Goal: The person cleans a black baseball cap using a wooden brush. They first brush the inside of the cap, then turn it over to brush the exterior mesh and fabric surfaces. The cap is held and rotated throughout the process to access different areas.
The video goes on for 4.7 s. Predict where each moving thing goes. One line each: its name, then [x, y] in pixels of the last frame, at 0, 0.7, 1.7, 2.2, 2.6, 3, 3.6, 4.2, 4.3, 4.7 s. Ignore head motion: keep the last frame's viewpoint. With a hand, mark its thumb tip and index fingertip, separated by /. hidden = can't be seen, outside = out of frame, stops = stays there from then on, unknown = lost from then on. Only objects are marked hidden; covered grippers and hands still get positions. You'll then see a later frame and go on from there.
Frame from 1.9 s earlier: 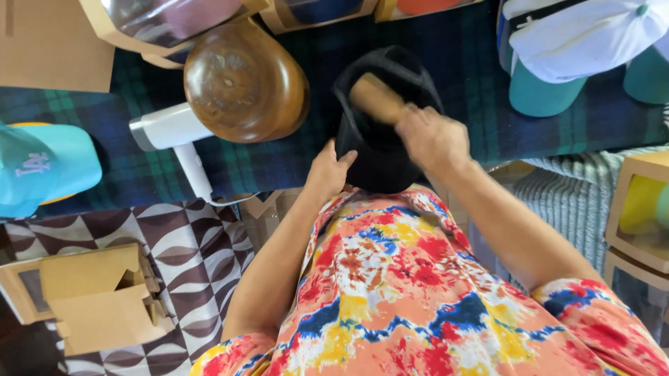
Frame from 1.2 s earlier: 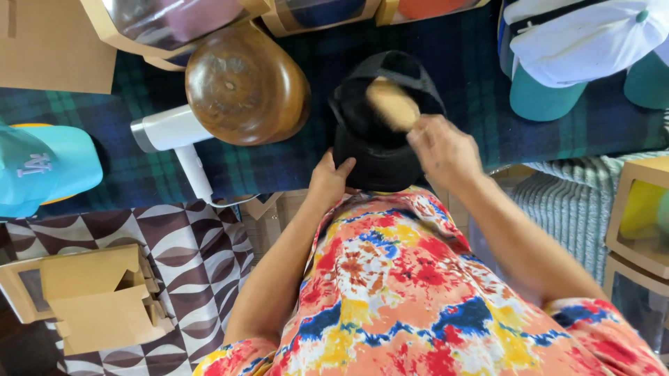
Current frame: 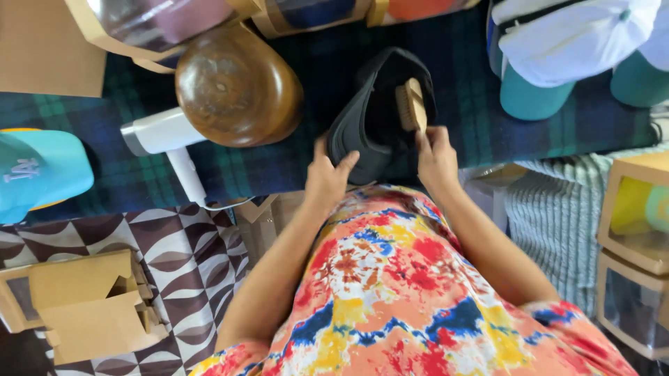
black mesh baseball cap: [380, 117] [375, 125] [381, 105] [397, 107] [405, 124] [405, 119] [404, 120] [399, 134] [395, 140] [399, 136]
wooden brush: [415, 111] [416, 123] [394, 149] [384, 157] [381, 134] [367, 163] [367, 139] [376, 114] [409, 51] [396, 83]
left hand: [353, 150]/[334, 136] [344, 143]/[326, 132] [352, 74]/[341, 69] [361, 149]/[350, 119] [360, 160]/[351, 136] [357, 167]/[352, 148] [362, 159]/[356, 141] [362, 162]/[354, 144] [360, 166]/[353, 147] [379, 115]/[370, 91]
right hand: [421, 133]/[425, 133] [429, 156]/[434, 147] [421, 166]/[416, 165] [412, 169]/[411, 173] [407, 151]/[409, 154] [388, 171]/[398, 173] [392, 151]/[395, 159] [390, 126]/[416, 123] [415, 76]/[436, 89] [405, 102]/[432, 111]

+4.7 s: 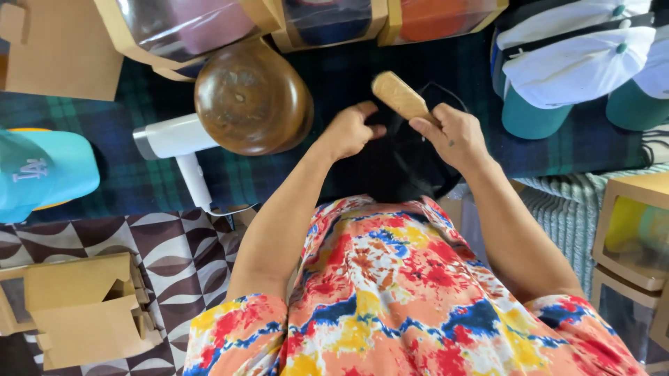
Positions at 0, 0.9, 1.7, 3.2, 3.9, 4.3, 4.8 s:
black mesh baseball cap: [406, 151] [386, 110] [390, 114] [356, 124] [326, 144] [274, 185] [255, 118]
wooden brush: [405, 101] [461, 111] [411, 151] [459, 123] [443, 144] stops
left hand: [387, 131]/[378, 107] [366, 154]/[359, 138] [367, 159]/[358, 144] [339, 163]/[336, 147] [268, 197]/[258, 162] [229, 191]/[211, 132] [197, 86]/[204, 71]
right hand: [413, 120]/[438, 129] [466, 127]/[471, 142] [433, 175]/[434, 149] [454, 128]/[474, 115] [375, 156]/[365, 157] [293, 146]/[287, 136] [276, 77]/[276, 52]

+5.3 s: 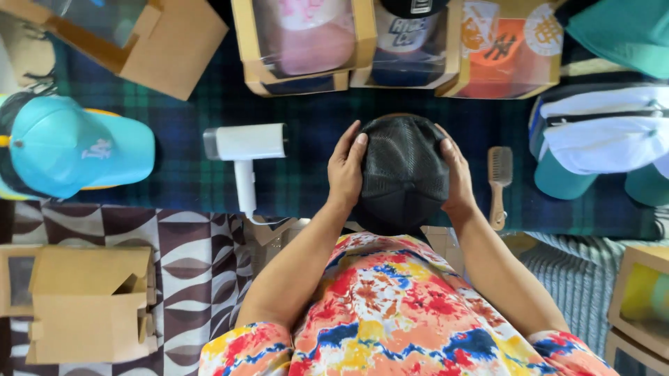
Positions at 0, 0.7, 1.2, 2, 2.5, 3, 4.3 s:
wooden brush: [499, 180] [499, 180] [499, 180] [499, 180] [495, 171] [425, 125] [412, 150]
left hand: [363, 137]/[357, 120] [345, 170]/[342, 162] [352, 215]/[350, 212] [361, 207]/[355, 200] [427, 216]/[433, 206] stops
right hand: [445, 139]/[438, 123] [455, 152]/[448, 150] [433, 206]/[434, 198] [427, 115]/[414, 113] [485, 198]/[498, 194] [453, 149]/[443, 140] [443, 173]/[428, 168]

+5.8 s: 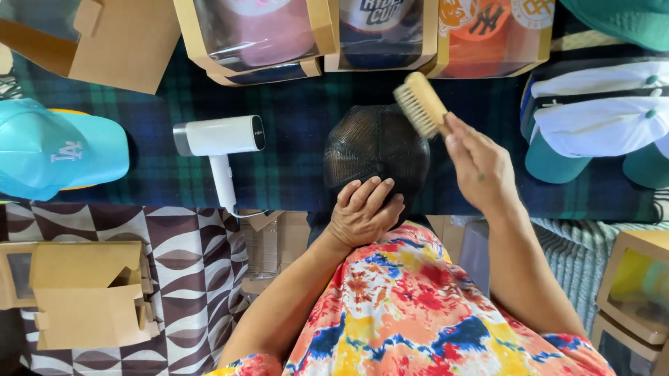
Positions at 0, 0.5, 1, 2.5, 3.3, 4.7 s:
black mesh baseball cap: [376, 159] [377, 156] [372, 152] [375, 155] [387, 149] [372, 165]
wooden brush: [425, 107] [400, 149] [413, 156] [415, 168] [351, 122] [365, 144]
left hand: [395, 208]/[403, 197] [398, 208]/[403, 200] [396, 205]/[402, 195] [397, 207]/[402, 199] [359, 153]/[359, 157] [351, 170]/[337, 176]
right hand: [449, 138]/[448, 118] [414, 196]/[410, 173] [424, 196]/[427, 167] [435, 203]/[435, 180] [381, 185]/[380, 169] [375, 202]/[379, 199]

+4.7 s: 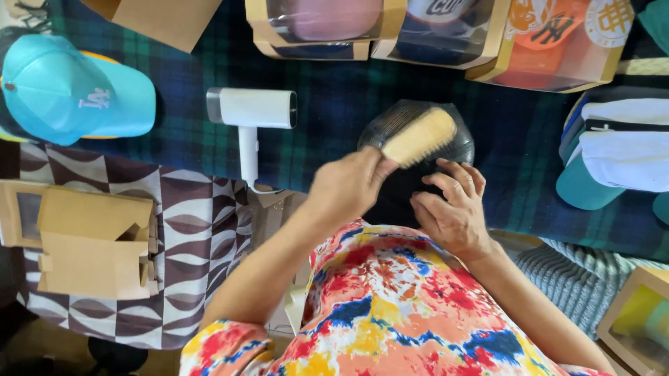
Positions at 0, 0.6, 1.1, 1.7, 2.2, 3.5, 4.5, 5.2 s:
wooden brush: [416, 140] [414, 158] [374, 163] [363, 113] [412, 94] [358, 159] [342, 160] [433, 133]
left hand: [392, 164]/[374, 167] [396, 186]/[381, 186] [359, 192]/[356, 192] [349, 126]/[336, 139] [390, 98]/[367, 113] [347, 188]/[346, 199] [335, 182]/[331, 193] [401, 192]/[398, 170]
right hand: [410, 199]/[414, 198] [413, 198]/[418, 197] [414, 196]/[419, 196] [414, 197]/[418, 196] [412, 199]/[414, 197] [412, 187]/[444, 145] [412, 191]/[459, 154] [444, 186]/[458, 147]

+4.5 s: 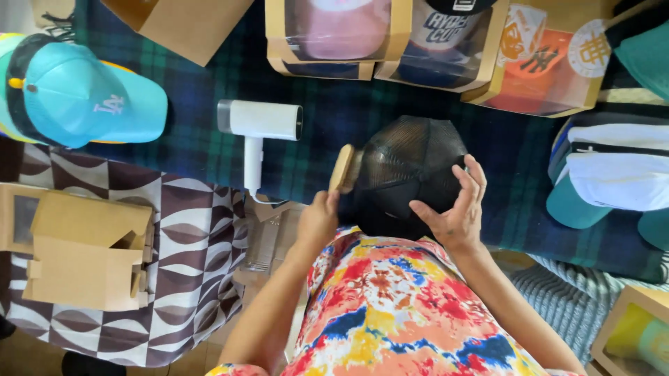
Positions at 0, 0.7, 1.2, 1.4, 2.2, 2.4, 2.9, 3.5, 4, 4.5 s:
wooden brush: [343, 172] [431, 145] [423, 106] [414, 106] [440, 129] [435, 114] [421, 170] [445, 128] [457, 154] [457, 197]
left hand: [335, 194]/[331, 204] [400, 201]/[397, 180] [364, 218]/[361, 212] [365, 220]/[360, 214] [434, 222]/[441, 210] [432, 220]/[438, 212] [429, 222]/[437, 213] [433, 219]/[438, 213] [370, 202]/[358, 183] [363, 207]/[363, 206]
right hand: [410, 202]/[455, 167] [441, 195]/[454, 159] [445, 106]/[444, 105] [443, 120]/[443, 112] [473, 156]/[469, 136] [464, 129]/[458, 115] [450, 195]/[446, 174] [471, 151]/[467, 140] [464, 197]/[465, 189] [458, 216]/[450, 222]

